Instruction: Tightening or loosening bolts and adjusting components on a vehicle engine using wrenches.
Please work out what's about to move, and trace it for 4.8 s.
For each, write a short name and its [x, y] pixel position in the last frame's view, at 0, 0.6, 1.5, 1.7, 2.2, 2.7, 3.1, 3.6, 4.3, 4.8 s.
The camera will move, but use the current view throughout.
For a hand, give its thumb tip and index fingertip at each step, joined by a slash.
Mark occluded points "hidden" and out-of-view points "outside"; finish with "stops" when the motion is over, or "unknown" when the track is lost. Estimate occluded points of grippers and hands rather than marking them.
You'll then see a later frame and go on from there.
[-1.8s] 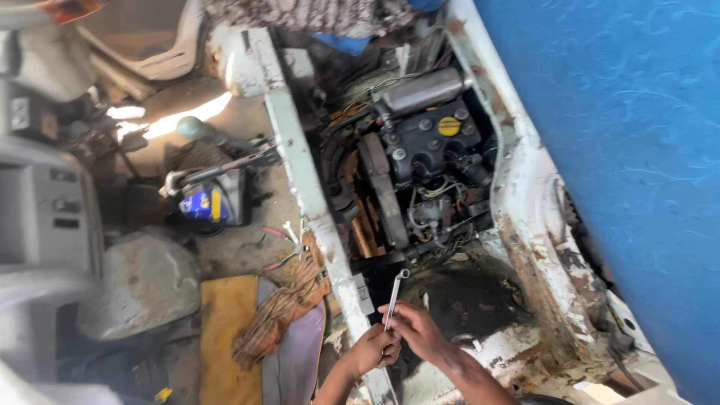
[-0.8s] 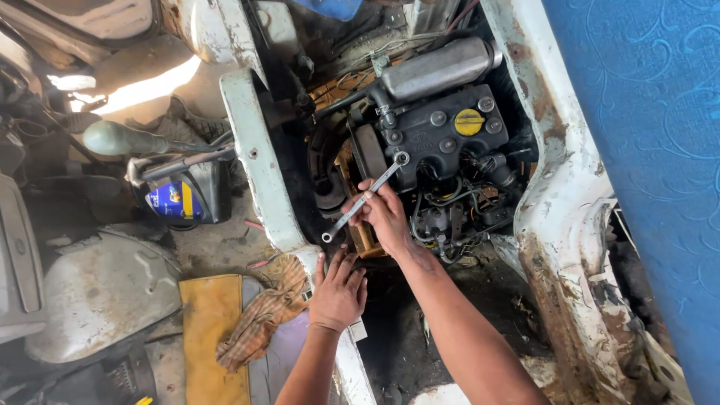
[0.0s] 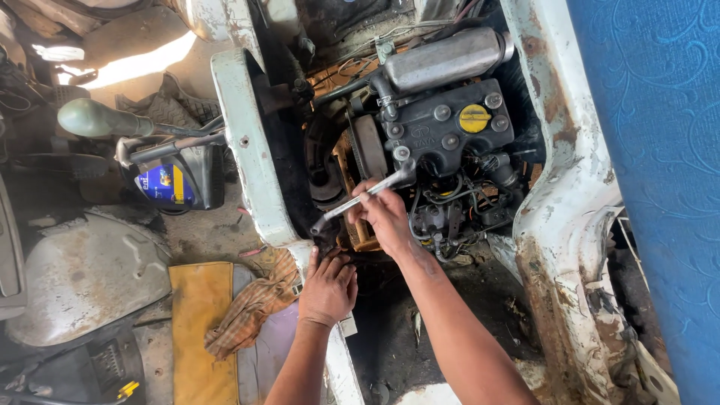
silver double-ended ring wrench: [363, 197] [376, 225] [353, 180] [352, 179] [359, 185] [403, 207] [429, 201] [360, 198] [344, 163] [340, 149]
right hand: [364, 194]/[356, 195] [370, 234]/[374, 222] [361, 168]/[352, 165] [363, 169]/[353, 173] [374, 163]/[364, 183] [403, 202]/[396, 221] [429, 195]/[421, 212] [351, 195]/[344, 196] [353, 153]/[341, 155] [360, 142]/[343, 145]

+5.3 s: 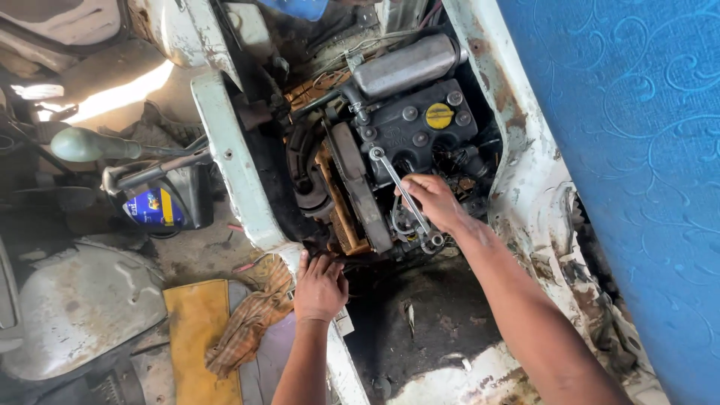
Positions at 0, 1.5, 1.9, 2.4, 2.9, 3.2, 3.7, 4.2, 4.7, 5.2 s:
silver double-ended ring wrench: [406, 196] [338, 174] [336, 172] [388, 180] [422, 125] [418, 103] [369, 288] [315, 126] [329, 101] [376, 179]
left hand: [341, 274]/[341, 263] [339, 275]/[340, 267] [340, 276]/[341, 267] [341, 272]/[341, 264] [343, 278]/[342, 267] [342, 278]/[341, 268] [376, 258]/[372, 253] [374, 133]/[358, 137] [374, 127]/[364, 123] [390, 158]/[389, 166]
right hand: [404, 182]/[398, 196] [334, 166]/[327, 161] [328, 166]/[321, 165] [389, 187]/[374, 177] [431, 131]/[421, 129] [415, 114]/[418, 118] [372, 286]/[367, 279] [421, 305]/[424, 283] [421, 307]/[425, 291] [423, 306]/[427, 291]

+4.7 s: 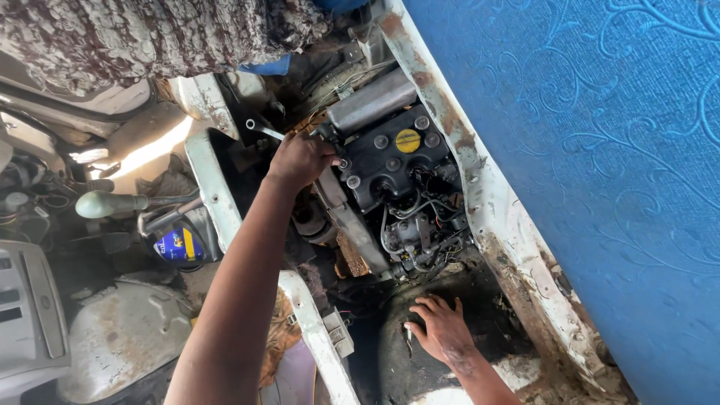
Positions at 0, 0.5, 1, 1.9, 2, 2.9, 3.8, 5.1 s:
silver double-ended ring wrench: [296, 143] [355, 206] [354, 209] [292, 159] [294, 158] [298, 151] [360, 218] [375, 203]
left hand: [340, 160]/[333, 157] [364, 185]/[365, 192] [349, 181]/[358, 197] [339, 160]/[312, 174] [339, 157]/[311, 173] [343, 168]/[313, 163] [321, 204]/[324, 199] [345, 169]/[351, 172]
right hand: [409, 326]/[415, 310] [411, 325]/[417, 310] [410, 326]/[417, 310] [408, 325]/[416, 311] [408, 326]/[416, 310] [408, 325]/[416, 310] [428, 269]/[418, 261] [398, 234]/[393, 226]

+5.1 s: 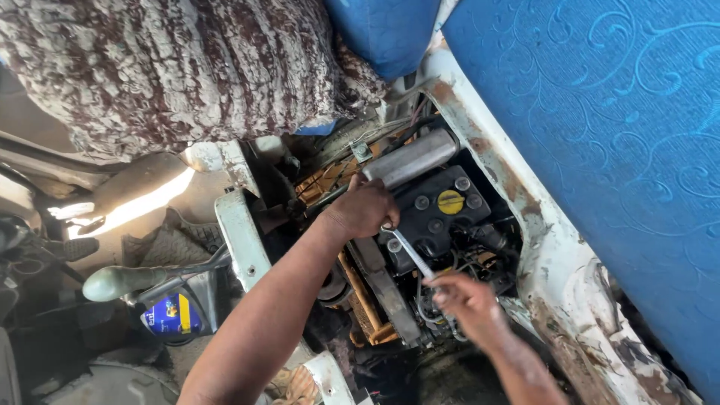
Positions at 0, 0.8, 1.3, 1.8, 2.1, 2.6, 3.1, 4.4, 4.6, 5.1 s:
silver double-ended ring wrench: [419, 262] [402, 277] [417, 256] [347, 262] [341, 258] [378, 277] [416, 258] [368, 266] [420, 255] [353, 264]
right hand: [440, 293]/[434, 285] [432, 301]/[412, 317] [454, 296]/[447, 302] [308, 328]/[306, 286] [300, 312]/[300, 288] [356, 351]/[359, 330] [448, 292]/[445, 301] [336, 344]/[339, 323] [448, 291]/[446, 294] [311, 335]/[314, 296]

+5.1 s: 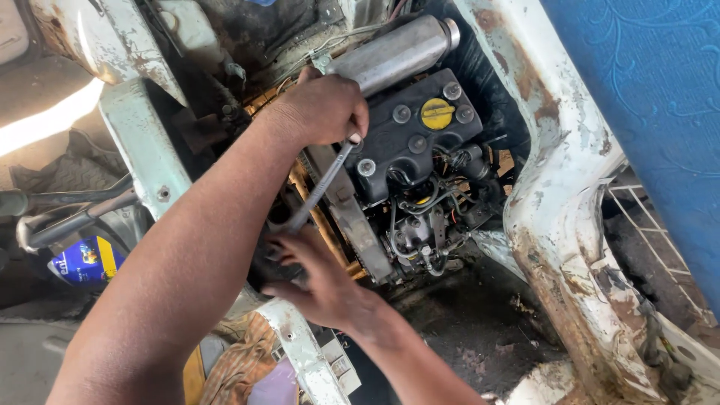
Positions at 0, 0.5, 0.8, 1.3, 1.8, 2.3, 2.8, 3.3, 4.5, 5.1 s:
silver double-ended ring wrench: [317, 194] [324, 195] [415, 177] [310, 195] [347, 203] [414, 184] [301, 177] [353, 207] [303, 173] [359, 205]
left hand: [351, 141]/[356, 139] [351, 136]/[355, 136] [354, 143]/[358, 140] [356, 143]/[354, 142] [360, 139]/[360, 136] [362, 151]/[366, 145] [349, 139]/[357, 144] [357, 139]/[360, 140] stops
right hand: [263, 289]/[263, 238] [262, 287]/[271, 269] [450, 204]/[448, 228] [256, 298]/[260, 229] [311, 302]/[323, 277] [449, 213]/[446, 227] [248, 266]/[239, 224] [317, 306]/[329, 293] [246, 259]/[240, 198] [334, 294]/[344, 288]

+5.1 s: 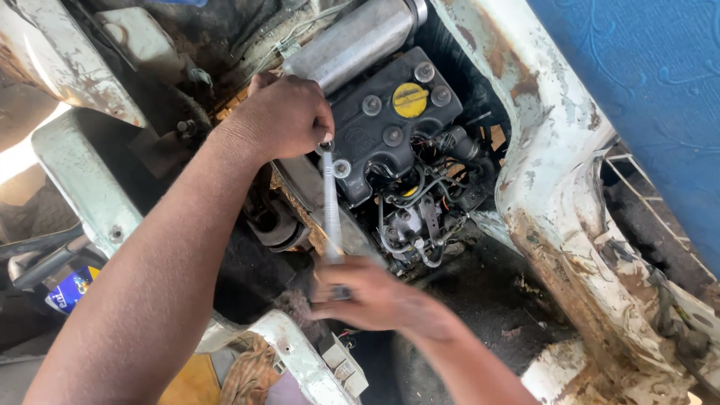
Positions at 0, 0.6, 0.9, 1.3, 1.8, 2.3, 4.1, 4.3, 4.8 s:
silver double-ended ring wrench: [332, 214] [304, 209] [271, 197] [303, 212] [394, 174] [254, 243] [308, 208] [308, 204] [299, 209]
left hand: [320, 138]/[323, 142] [319, 141]/[323, 144] [320, 143]/[323, 141] [319, 142]/[322, 144] [327, 153]/[328, 144] [330, 139]/[326, 136] [331, 129]/[334, 128] [328, 127]/[331, 126] [331, 133]/[333, 133]
right hand: [314, 311]/[325, 303] [278, 320]/[260, 288] [204, 288]/[194, 254] [261, 330]/[269, 301] [455, 189]/[452, 215] [254, 336]/[253, 304] [263, 289]/[270, 273] [270, 282]/[269, 271] [255, 294]/[255, 274]

